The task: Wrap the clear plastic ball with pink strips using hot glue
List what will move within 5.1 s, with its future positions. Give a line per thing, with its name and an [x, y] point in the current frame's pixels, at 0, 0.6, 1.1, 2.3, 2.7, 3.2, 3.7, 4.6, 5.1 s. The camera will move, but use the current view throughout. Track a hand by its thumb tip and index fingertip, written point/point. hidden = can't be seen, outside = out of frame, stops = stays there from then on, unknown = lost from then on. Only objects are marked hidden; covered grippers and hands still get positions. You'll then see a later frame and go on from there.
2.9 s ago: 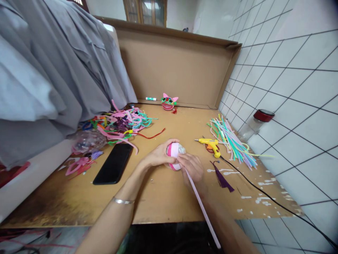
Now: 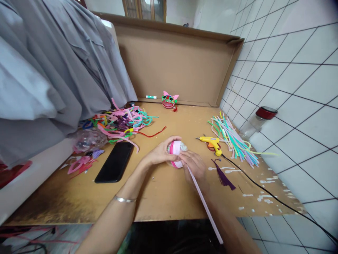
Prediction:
light pink pipe cleaner strip: [204, 202] [205, 202] [205, 201] [205, 200] [204, 201] [204, 201] [204, 200] [204, 198] [182, 193]
left hand: [178, 159]/[182, 140] [178, 159]/[181, 141] [179, 159]/[180, 143] [181, 157]/[181, 143] [181, 157]/[181, 143] [181, 157]/[183, 144] [181, 157]/[182, 143] [182, 163]/[184, 145] [182, 165]/[184, 144]

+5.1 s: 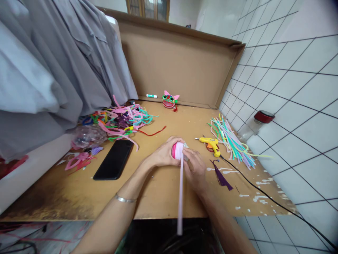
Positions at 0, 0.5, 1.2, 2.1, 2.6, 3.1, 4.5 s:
yellow hot glue gun: [211, 143] [211, 143] [211, 143] [209, 141] [203, 137] [199, 138] [197, 139]
light pink pipe cleaner strip: [181, 192] [163, 180] [160, 176] [165, 162] [156, 160] stops
left hand: [182, 165]/[184, 144] [179, 161]/[181, 144] [179, 159]/[180, 145] [178, 157]/[179, 144] stops
right hand: [185, 159]/[180, 152] [191, 155]/[188, 148] [184, 147]/[179, 147] [208, 144]/[217, 145] [203, 143]/[209, 138] [199, 145]/[205, 140] [200, 146]/[204, 142]

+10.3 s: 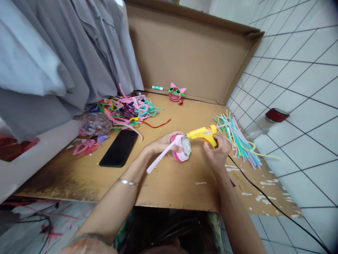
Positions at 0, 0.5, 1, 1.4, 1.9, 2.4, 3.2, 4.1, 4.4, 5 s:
yellow hot glue gun: [204, 133] [208, 132] [212, 139] [213, 141] stops
light pink pipe cleaner strip: [161, 156] [161, 156] [161, 158] [167, 159] [203, 171] [201, 179] [197, 184] [192, 189] [191, 189] [190, 183]
right hand: [207, 141]/[210, 138] [206, 139]/[211, 137] [212, 143]/[218, 141] [196, 143]/[202, 129] [190, 150]/[185, 148] [189, 153]/[186, 154] [187, 156]/[184, 157] [185, 158]/[180, 155] [184, 158]/[180, 155] [190, 159]/[182, 154]

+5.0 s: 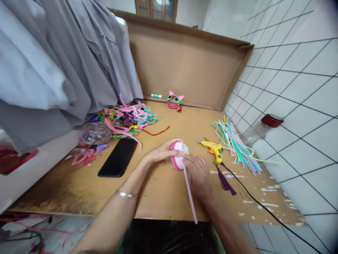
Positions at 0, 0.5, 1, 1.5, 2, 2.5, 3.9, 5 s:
clear plastic ball wrapped in pink: [180, 155] [179, 156] [180, 156] [180, 156] [182, 158] [182, 158] [183, 152] [186, 151]
light pink pipe cleaner strip: [190, 192] [187, 189] [187, 190] [187, 190] [187, 193] [188, 193] [184, 185] [193, 184]
left hand: [181, 155]/[183, 145] [182, 156]/[183, 146] [182, 157]/[184, 146] [182, 157]/[184, 147] [183, 159]/[185, 149] [186, 159]/[188, 148] [186, 154]/[189, 143] [188, 155]/[190, 141]
right hand: [189, 166]/[181, 162] [194, 145]/[185, 142] [189, 150]/[180, 146] [189, 150]/[180, 147] [190, 148]/[181, 146] [196, 145]/[184, 149] [202, 143]/[193, 142] [199, 145]/[189, 141]

